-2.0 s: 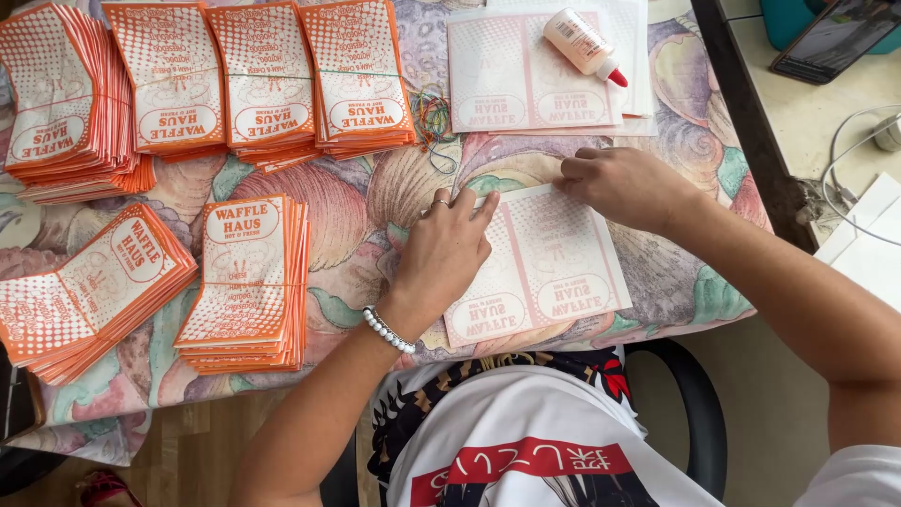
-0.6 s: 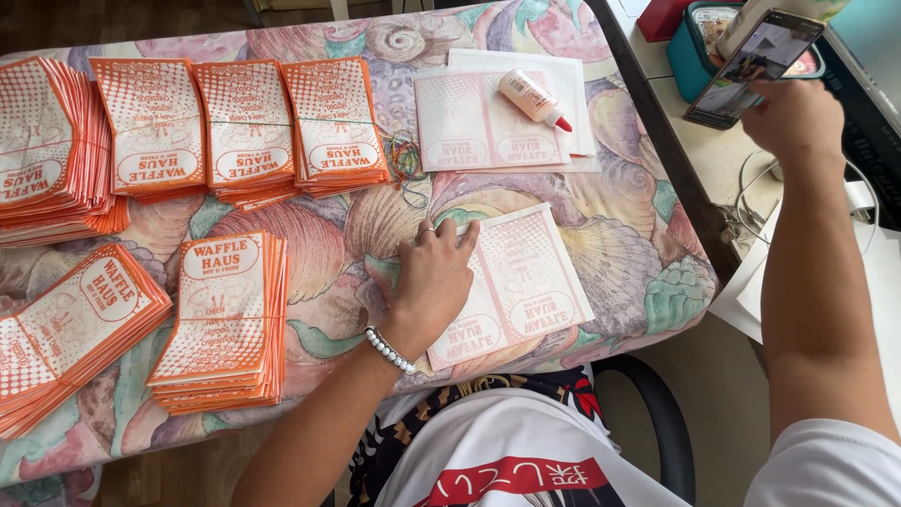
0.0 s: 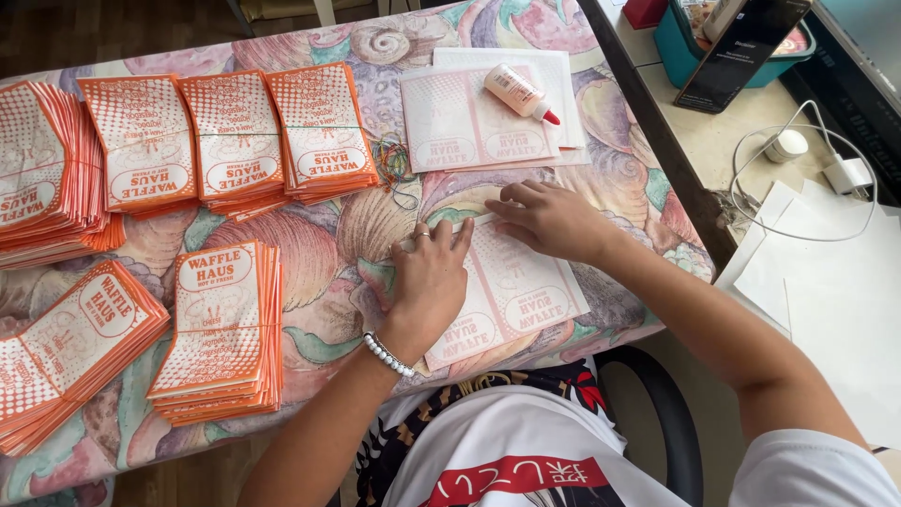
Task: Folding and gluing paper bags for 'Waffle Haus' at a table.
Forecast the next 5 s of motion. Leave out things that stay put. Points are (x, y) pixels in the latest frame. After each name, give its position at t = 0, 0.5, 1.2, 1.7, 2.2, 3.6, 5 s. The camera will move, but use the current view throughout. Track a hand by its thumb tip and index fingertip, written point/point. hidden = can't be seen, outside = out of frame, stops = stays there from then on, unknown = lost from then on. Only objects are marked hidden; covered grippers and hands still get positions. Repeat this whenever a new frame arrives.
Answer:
Waffle Haus printed paper bag: (496, 287) (493, 287) (494, 286) (493, 285) (517, 207) (474, 240) (477, 294)
left hand: (455, 268)/(468, 226) (474, 249)/(478, 225) (480, 236)/(490, 218) (491, 213)/(491, 201) (454, 177)/(450, 176) (393, 265)/(416, 254) (409, 275)/(396, 246)
right hand: (498, 226)/(490, 209) (498, 233)/(494, 216) (544, 212)/(537, 195) (539, 198)/(537, 188) (571, 220)/(599, 97) (502, 231)/(548, 137) (401, 235)/(399, 228)

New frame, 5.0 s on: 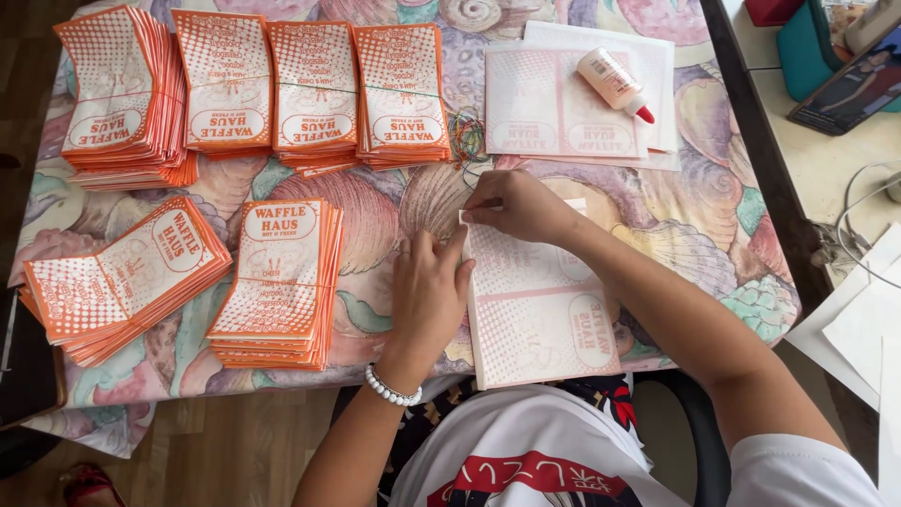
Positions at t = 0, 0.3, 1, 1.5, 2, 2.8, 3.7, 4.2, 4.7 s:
left hand: (472, 261)/(463, 230) (476, 267)/(460, 230) (479, 264)/(457, 224) (479, 266)/(457, 227) (479, 263)/(456, 226) (477, 266)/(457, 227) (513, 254)/(512, 215) stops
right hand: (467, 218)/(465, 210) (466, 221)/(466, 213) (471, 223)/(469, 220) (478, 231)/(478, 232) (488, 226)/(498, 233) (529, 221)/(535, 225) (550, 216)/(551, 223) (563, 217)/(568, 223) (572, 223)/(583, 228)

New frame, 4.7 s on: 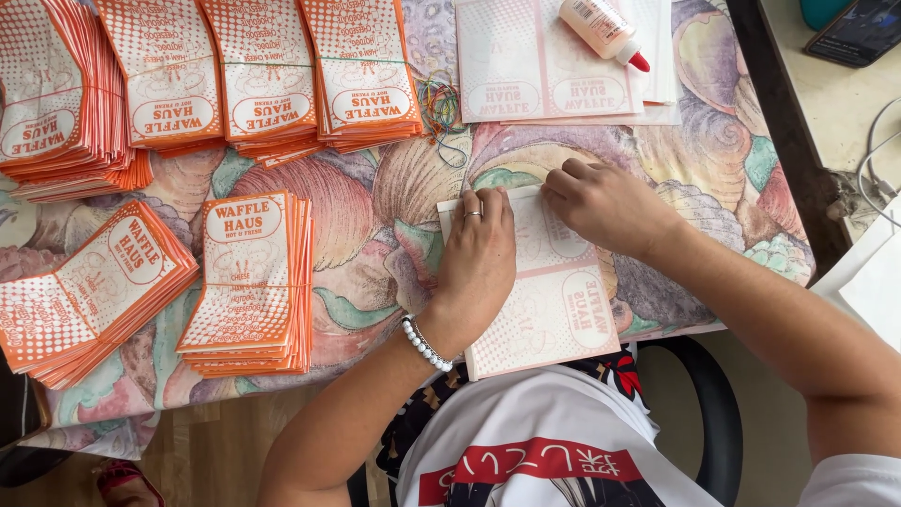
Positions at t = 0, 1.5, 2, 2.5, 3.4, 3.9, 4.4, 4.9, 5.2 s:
Waffle Haus printed paper bag: (532, 276) (531, 279) (528, 236) (534, 233) (470, 254) (483, 271) (470, 273) (477, 307) (485, 296)
left hand: (502, 233)/(496, 192) (498, 205)/(493, 188) (410, 245)/(385, 191) (446, 253)/(447, 234) (337, 300)/(343, 197) (440, 281)/(403, 250) (418, 273)/(392, 223) (421, 272)/(410, 213) (425, 272)/(427, 239)
right hand: (558, 196)/(570, 200) (604, 199)/(609, 145) (554, 211)/(585, 181) (560, 206)/(592, 179) (492, 255)/(470, 186) (509, 272)/(514, 165) (514, 254)/(529, 249) (517, 272)/(539, 267) (523, 260)/(528, 236)

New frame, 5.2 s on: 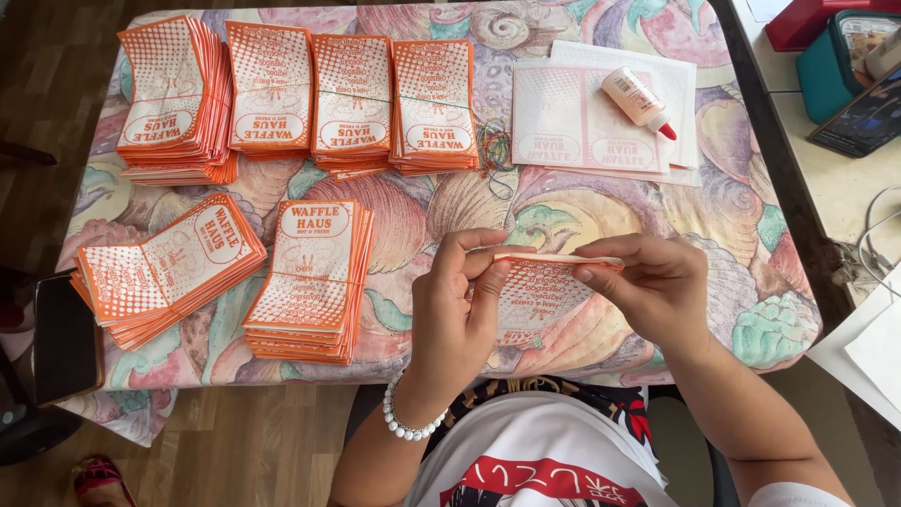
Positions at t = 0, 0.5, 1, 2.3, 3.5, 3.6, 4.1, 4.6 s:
Waffle Haus printed paper bag: (543, 293) (541, 306) (543, 324) (548, 260) (534, 266) (531, 268) (525, 266) (524, 266)
left hand: (500, 263)/(506, 236) (498, 265)/(495, 260) (491, 270)/(490, 269) (453, 264)/(447, 238) (482, 295)/(493, 262) (483, 310)/(488, 278) (482, 317)/(482, 282) (480, 316)/(481, 281)
right hand: (575, 270)/(581, 250) (572, 274)/(579, 248) (570, 256)/(575, 246) (539, 301)/(529, 300) (505, 320)/(509, 316) (503, 319)/(508, 316) (526, 308)/(522, 307) (489, 269)/(483, 238)

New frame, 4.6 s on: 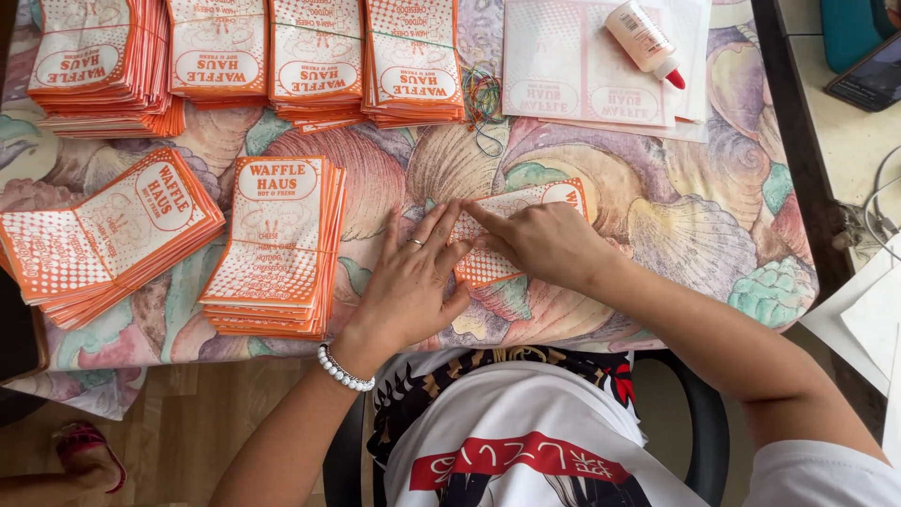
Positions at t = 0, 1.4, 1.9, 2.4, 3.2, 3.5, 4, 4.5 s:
Waffle Haus printed paper bag: (515, 232) (527, 233) (533, 243) (472, 99) (303, 178) (302, 195) (291, 194) (296, 206)
left hand: (467, 288)/(468, 249) (471, 284)/(470, 227) (490, 294)/(464, 254) (273, 246)/(273, 221) (284, 269)/(277, 276) (287, 281)/(282, 274) (294, 272)/(290, 276) (304, 261)/(299, 267)
right hand: (478, 237)/(471, 202) (604, 196)/(598, 173) (565, 213)/(570, 191) (501, 79)/(517, 87) (315, 195)/(278, 85) (285, 195)/(260, 105) (305, 233)/(264, 147) (315, 247)/(263, 152)

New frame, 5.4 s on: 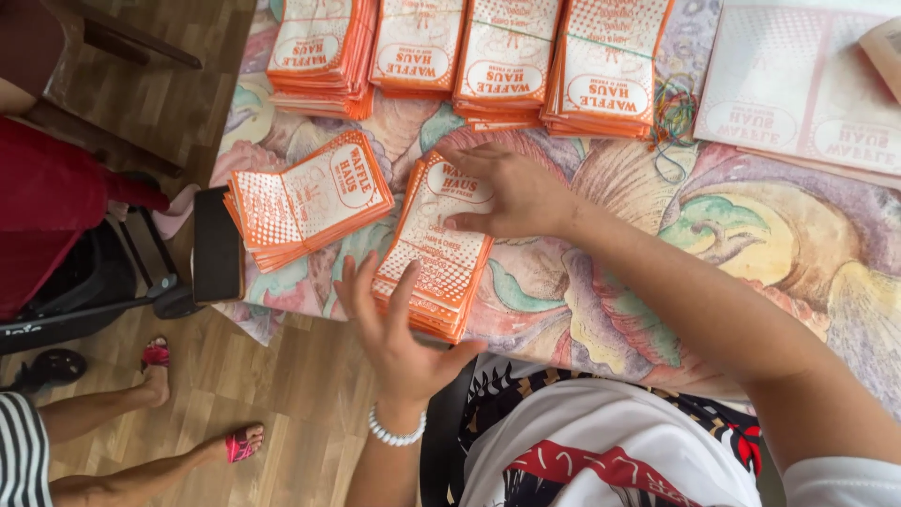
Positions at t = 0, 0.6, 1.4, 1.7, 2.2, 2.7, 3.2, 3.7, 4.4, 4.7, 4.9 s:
Waffle Haus printed paper bag: (438, 239) (446, 240) (457, 218) stops
blank white paper sheet: hidden hidden hidden hidden hidden hidden hidden (781, 136) outside outside outside
unfolded Waffle Haus printed sheet: (816, 85) (816, 85) (814, 68) (814, 64) (843, 40) (838, 44) (852, 47) (860, 37) (856, 72) stops
left hand: (495, 343)/(417, 266) (485, 292)/(433, 299) (800, 55)/(807, 34) (735, 129)/(752, 100) (781, 81)/(804, 44) (770, 91)/(767, 108) (812, 86)/(800, 88) (761, 215)/(753, 216) outside outside (801, 90)/(789, 90)
right hand: (443, 228)/(435, 151) (442, 211)/(445, 148) (831, 80)/(825, 79) (839, 97)/(873, 59) (886, 60)/outside (877, 73)/outside (818, 96)/(887, 18) (837, 97)/(835, 78) outside outside outside

